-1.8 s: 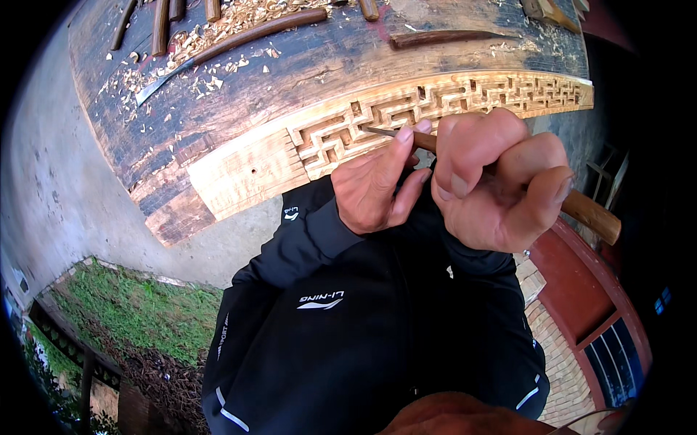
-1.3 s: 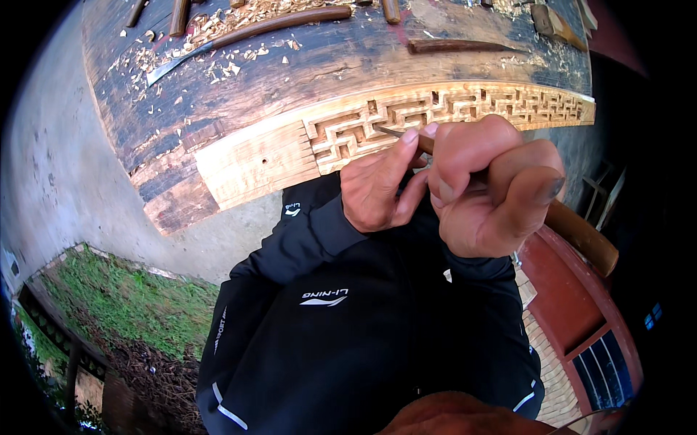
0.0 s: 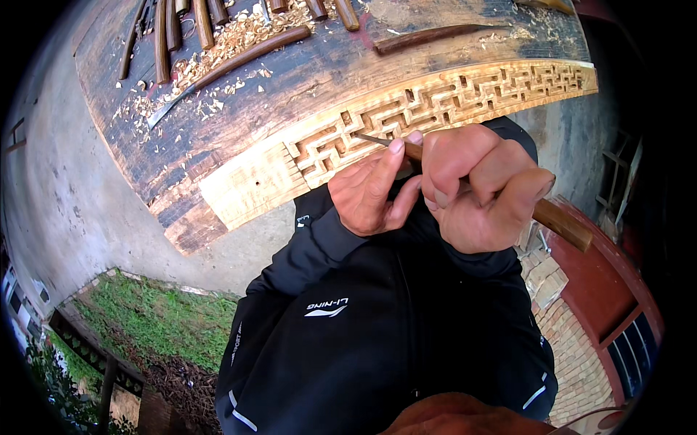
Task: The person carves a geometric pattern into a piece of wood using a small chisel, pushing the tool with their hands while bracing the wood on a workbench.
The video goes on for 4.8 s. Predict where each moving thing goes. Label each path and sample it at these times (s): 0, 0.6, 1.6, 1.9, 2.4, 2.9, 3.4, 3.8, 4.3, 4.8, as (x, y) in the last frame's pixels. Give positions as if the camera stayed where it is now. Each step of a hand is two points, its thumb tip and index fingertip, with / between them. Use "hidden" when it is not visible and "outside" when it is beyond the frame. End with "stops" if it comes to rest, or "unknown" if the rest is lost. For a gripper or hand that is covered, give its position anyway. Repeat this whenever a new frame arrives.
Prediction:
small wooden-handled chisel: (415, 151) (415, 163) (430, 142) (426, 142) (425, 137) (407, 143) (377, 158) (421, 162) (415, 152) (405, 156)
right hand: (558, 189)/(477, 198) (482, 179)/(397, 174) (604, 221)/(509, 193) (602, 186)/(504, 186) (600, 147)/(508, 171) (591, 172)/(485, 187) (496, 269)/(419, 216) (531, 281)/(477, 233) (552, 223)/(474, 195) (512, 267)/(445, 210)

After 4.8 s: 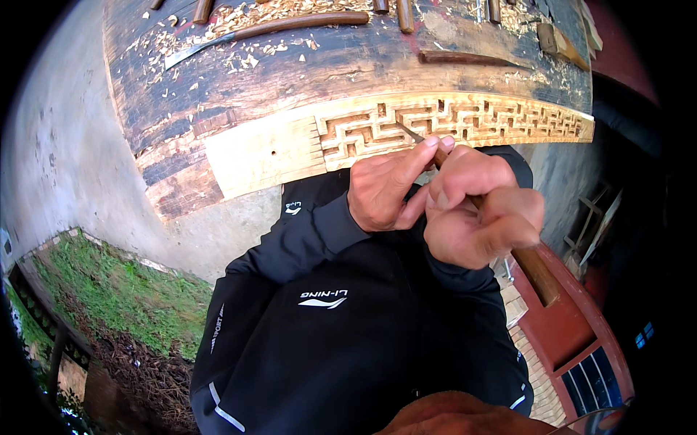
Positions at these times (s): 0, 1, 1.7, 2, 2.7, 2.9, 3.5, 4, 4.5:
small wooden-handled chisel: (440, 158) (418, 185) (403, 173) (409, 184) (413, 174) (411, 176) (410, 182) (406, 168) (412, 179)
left hand: (436, 178)/(439, 137) (397, 167)/(411, 150) (403, 171)/(405, 141) (404, 171)/(406, 154) (395, 163)/(406, 139) (396, 163)/(405, 140) (397, 164)/(406, 145) (402, 161)/(401, 137) (401, 163)/(404, 148)
right hand: (536, 263)/(476, 212) (523, 320)/(451, 258) (488, 320)/(443, 249) (488, 335)/(448, 263) (515, 290)/(451, 244) (518, 305)/(452, 250) (469, 332)/(432, 262) (491, 319)/(459, 248) (472, 349)/(448, 262)

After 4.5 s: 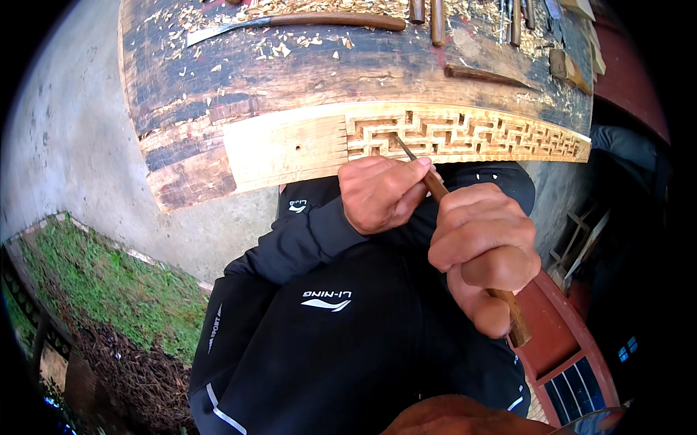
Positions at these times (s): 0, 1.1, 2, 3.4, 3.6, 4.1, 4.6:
small wooden-handled chisel: (438, 188) (479, 248) (529, 190) (520, 161) (519, 161) (520, 157) (510, 148)
left hand: (417, 171)/(428, 157) (425, 203)/(444, 186) (479, 180)/(513, 157) (478, 171)/(496, 131) (478, 171)/(495, 130) (479, 172)/(494, 128) (480, 170)/(487, 119)
right hand: (498, 347)/(469, 269) (553, 363)/(514, 318) (601, 297)/(573, 257) (627, 234)/(574, 222) (627, 233)/(572, 220) (624, 237)/(572, 221) (620, 228)/(570, 217)

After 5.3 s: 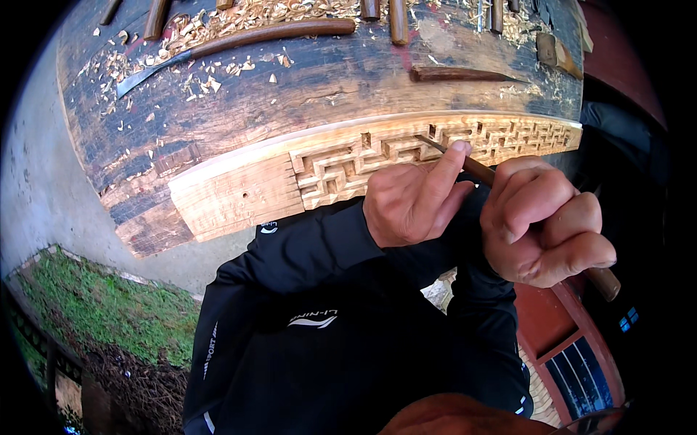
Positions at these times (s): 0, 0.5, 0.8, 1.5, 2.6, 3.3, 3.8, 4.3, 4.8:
small wooden-handled chisel: (480, 172) (496, 192) (493, 187) (479, 176) (482, 176) (506, 186) (504, 175) (501, 173) (486, 179)
left hand: (453, 182)/(457, 137) (456, 184)/(471, 155) (455, 181)/(466, 149) (462, 182)/(464, 140) (462, 183)/(465, 140) (463, 187)/(478, 148) (462, 180)/(476, 143) (463, 184)/(474, 144) (460, 185)/(464, 147)
right hand: (597, 272)/(544, 251) (593, 294)/(549, 274) (595, 278)/(544, 268) (588, 256)/(537, 254) (606, 268)/(551, 257) (618, 304)/(577, 259) (632, 258)/(576, 242) (627, 251)/(573, 240) (606, 266)/(551, 241)

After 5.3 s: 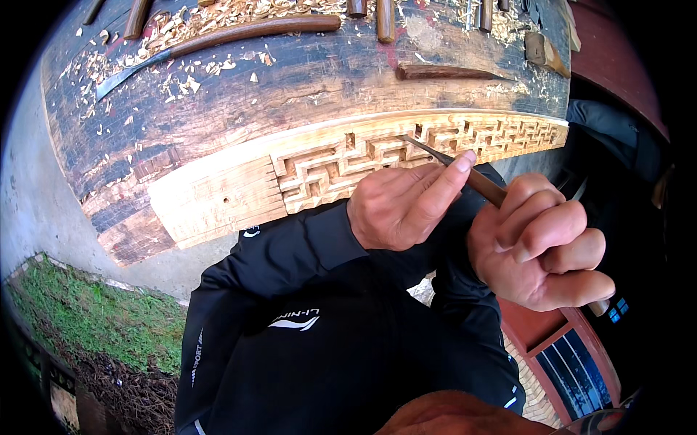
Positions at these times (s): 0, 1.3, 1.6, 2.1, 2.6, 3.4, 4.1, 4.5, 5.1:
small wooden-handled chisel: (488, 188) (483, 196) (482, 199) (478, 189) (477, 186) (480, 188) (479, 205) (479, 197) (478, 195)
left hand: (446, 183)/(460, 154) (437, 181)/(476, 155) (428, 175)/(469, 159) (426, 171)/(463, 150) (430, 173)/(467, 147) (429, 169)/(470, 151) (430, 176)/(461, 165) (424, 167)/(459, 158) (427, 167)/(460, 157)
right hand: (602, 302)/(546, 263) (564, 333)/(524, 272) (562, 332)/(517, 276) (568, 307)/(512, 264) (576, 298)/(519, 258) (568, 288)/(515, 259) (547, 338)/(511, 281) (550, 344)/(515, 279) (548, 350)/(513, 280)

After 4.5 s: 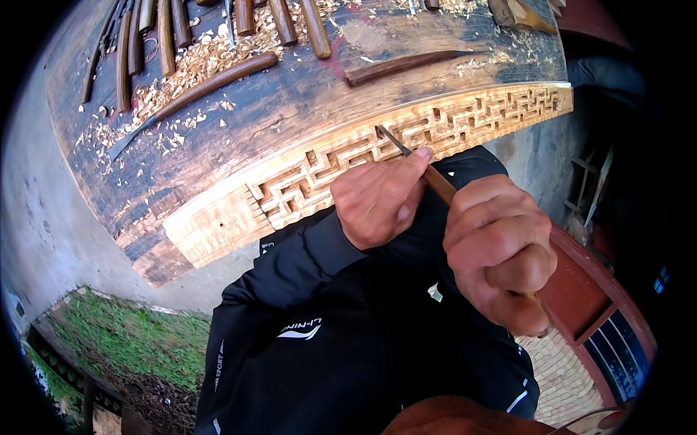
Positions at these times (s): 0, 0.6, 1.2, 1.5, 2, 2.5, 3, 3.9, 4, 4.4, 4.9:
small wooden-handled chisel: (441, 186) (438, 184) (433, 168) (422, 140) (440, 186) (440, 179) (438, 179) (440, 181) (439, 182) (435, 176) (457, 162)
left hand: (399, 166)/(422, 149) (401, 165)/(421, 148) (417, 163)/(419, 131) (410, 159)/(407, 120) (402, 175)/(420, 153) (402, 172)/(416, 148) (408, 172)/(420, 152) (404, 168)/(421, 146) (405, 169)/(421, 146) (405, 167)/(417, 142) (410, 160)/(405, 117)
right hand: (538, 349)/(494, 271) (533, 356)/(492, 272) (558, 324)/(496, 247) (557, 241)/(483, 213) (529, 334)/(486, 267) (538, 333)/(487, 261) (532, 327)/(486, 259) (534, 345)/(487, 269) (534, 343)/(487, 268) (538, 329)/(485, 261) (565, 158)/(486, 189)

